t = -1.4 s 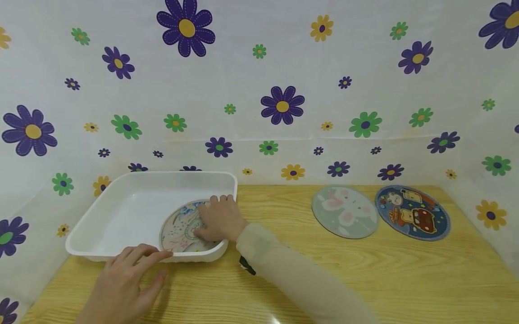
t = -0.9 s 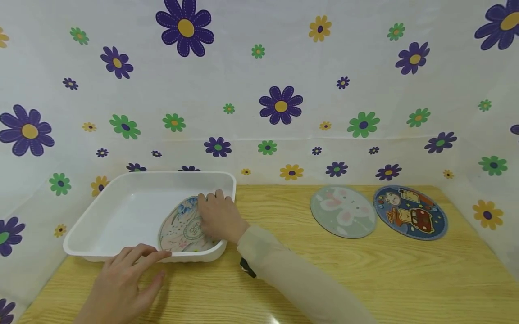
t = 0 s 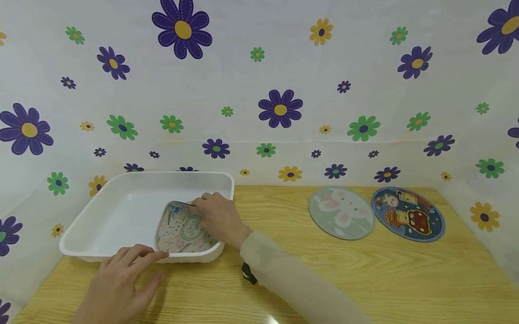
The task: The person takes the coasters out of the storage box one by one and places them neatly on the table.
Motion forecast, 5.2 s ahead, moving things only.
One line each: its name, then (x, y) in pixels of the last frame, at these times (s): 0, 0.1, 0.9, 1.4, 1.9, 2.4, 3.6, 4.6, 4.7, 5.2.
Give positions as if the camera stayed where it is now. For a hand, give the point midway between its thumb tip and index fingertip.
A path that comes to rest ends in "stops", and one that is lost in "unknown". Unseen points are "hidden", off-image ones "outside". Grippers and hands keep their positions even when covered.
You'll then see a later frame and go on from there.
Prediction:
round pink floral coaster: (188, 229) (188, 228) (187, 230) (186, 229) (183, 226) (186, 222) (198, 209) (211, 203) (213, 202) (224, 200)
right hand: (193, 207) (193, 206) (188, 206) (188, 202) (186, 197) (197, 192) (221, 186) (235, 182) (237, 181) (246, 181)

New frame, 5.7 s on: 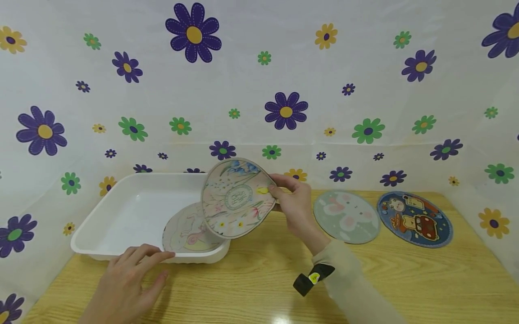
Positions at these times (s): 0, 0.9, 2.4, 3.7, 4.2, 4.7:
round pink floral coaster: (238, 197) (257, 196) (276, 202) (280, 206) (280, 209) (280, 211)
right hand: (260, 180) (277, 181) (292, 187) (294, 191) stops

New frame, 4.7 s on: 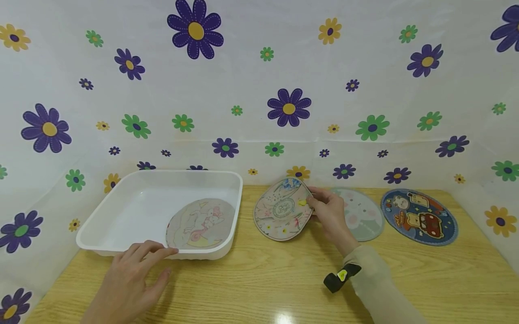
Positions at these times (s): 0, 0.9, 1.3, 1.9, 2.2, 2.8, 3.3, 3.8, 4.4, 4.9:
right hand: (297, 190) (296, 191) (298, 192) (299, 198) (300, 200) (301, 198) (302, 198) stops

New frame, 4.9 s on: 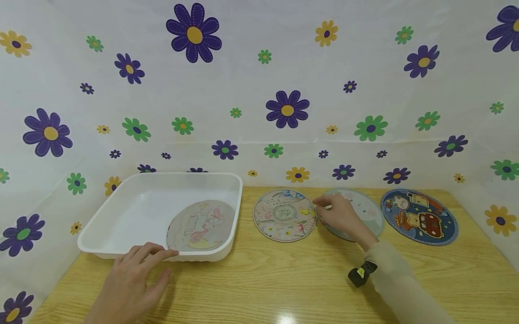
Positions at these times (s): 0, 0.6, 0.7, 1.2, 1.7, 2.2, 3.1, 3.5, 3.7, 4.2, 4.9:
white plastic storage box: (162, 215) (162, 215) (162, 215) (162, 215) (162, 215) (162, 216) (168, 219) (170, 219) (174, 218) stops
left hand: (173, 257) (172, 257) (172, 257) (172, 257) (173, 255) (176, 253) (184, 255) (187, 252) (190, 252) (194, 253) (186, 260)
right hand: (304, 202) (299, 207) (298, 208) (294, 212) (291, 215) (291, 216) (270, 214) (261, 212) (256, 211) (240, 209) (220, 208)

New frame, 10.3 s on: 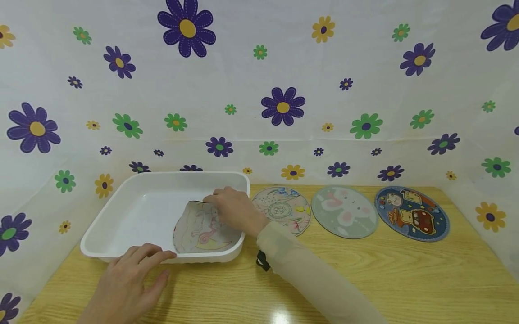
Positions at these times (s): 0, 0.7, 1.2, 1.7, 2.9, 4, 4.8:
round pale coaster with bunny and moon: (207, 227) (206, 230) (206, 227) (205, 224) (210, 216) (216, 211) (226, 205)
right hand: (206, 203) (203, 210) (199, 203) (202, 195) (217, 186) (231, 183) (241, 177)

